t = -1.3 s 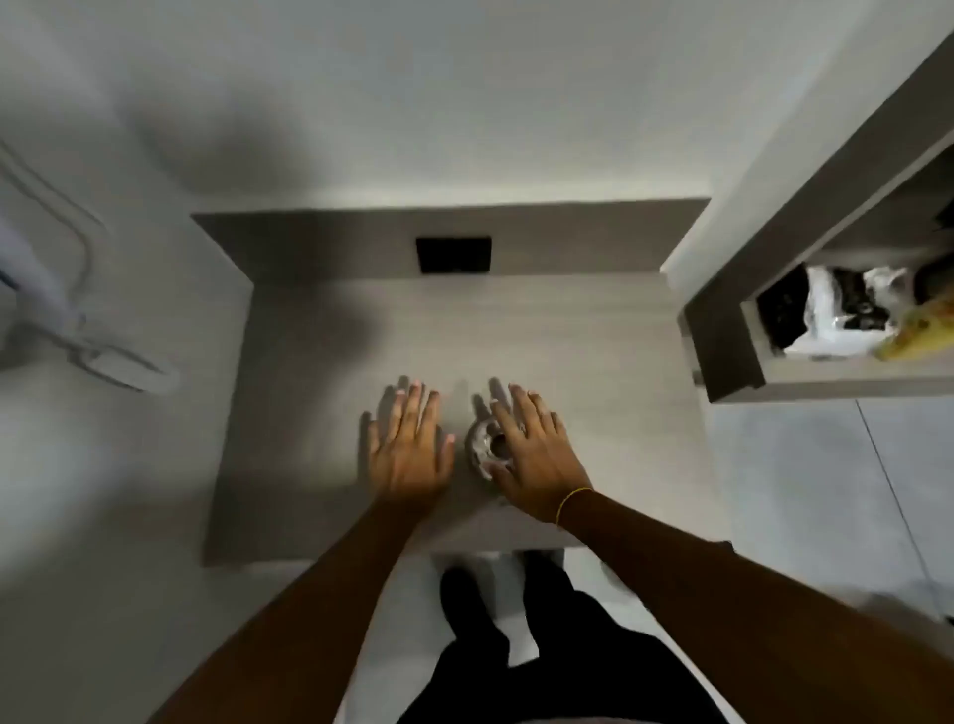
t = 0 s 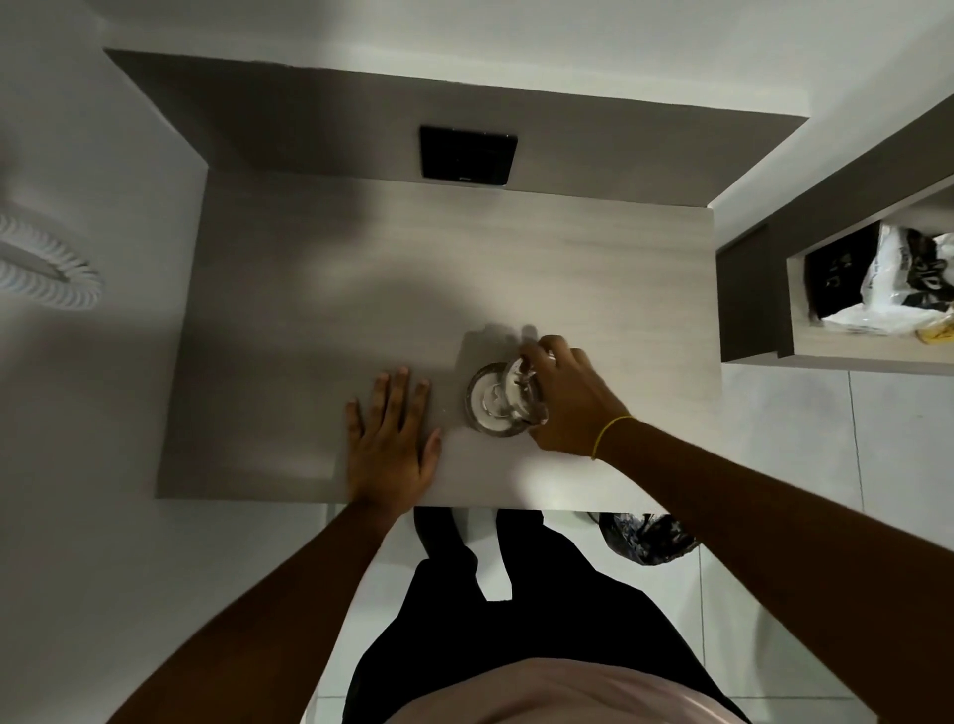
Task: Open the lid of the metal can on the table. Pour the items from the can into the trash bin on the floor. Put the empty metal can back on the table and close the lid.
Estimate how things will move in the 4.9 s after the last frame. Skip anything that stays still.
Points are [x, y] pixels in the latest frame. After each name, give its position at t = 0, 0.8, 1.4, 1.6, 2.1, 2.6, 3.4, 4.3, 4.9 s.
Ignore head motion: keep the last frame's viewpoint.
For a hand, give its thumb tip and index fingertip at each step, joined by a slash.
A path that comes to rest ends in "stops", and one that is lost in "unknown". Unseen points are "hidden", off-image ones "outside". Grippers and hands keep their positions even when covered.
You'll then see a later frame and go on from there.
round metal can: [496, 400] [496, 400] [503, 403] [568, 394] [812, 535] [748, 529] [686, 522] [677, 516] [712, 537]
shiny metal lid with center hole: [525, 390] [564, 383] [579, 386] stops
left hand: [436, 429]/[416, 380] [434, 430]/[414, 381] [446, 427]/[425, 379] [501, 408]/[486, 359] [712, 514]/[744, 467] [774, 575]/[810, 540] [648, 529]/[671, 498] [636, 533]/[666, 503] [666, 563]/[702, 529]
right hand: [534, 437]/[527, 353] [548, 421]/[564, 344] [528, 401]/[512, 374] [603, 400]/[586, 366] [817, 562]/[853, 528] [748, 538]/[776, 517] [691, 533]/[700, 497] [685, 527]/[680, 497] [707, 538]/[727, 523]

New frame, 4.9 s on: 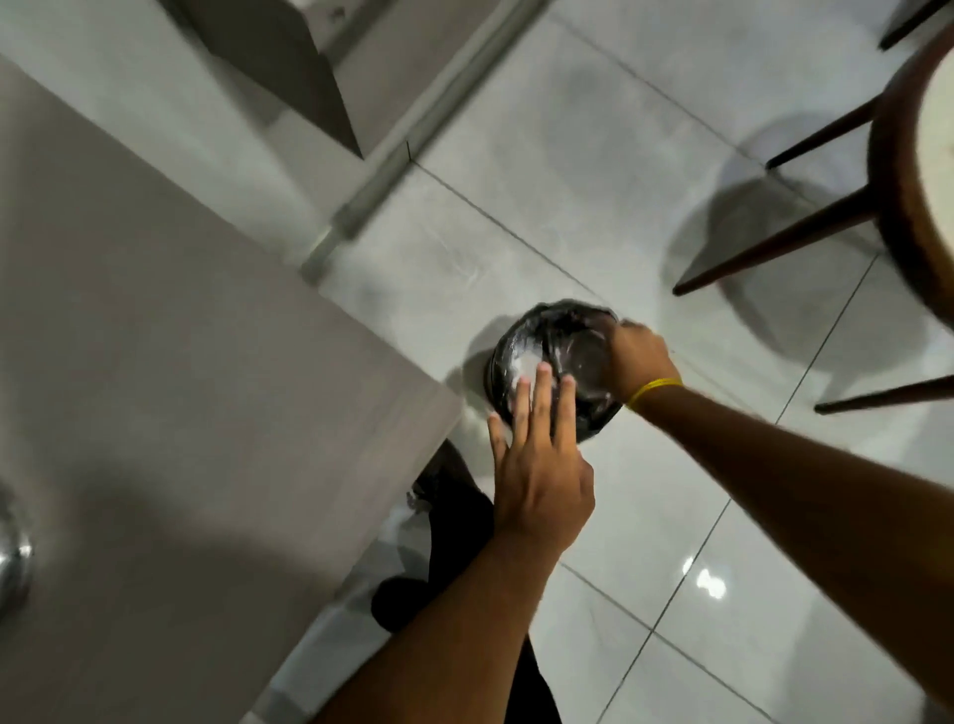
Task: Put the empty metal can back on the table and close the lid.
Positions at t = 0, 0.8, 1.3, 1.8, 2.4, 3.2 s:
round metal can: [587, 358] hidden outside outside stops
shiny metal lid with center hole: [9, 552] [9, 552] [9, 552] outside outside outside

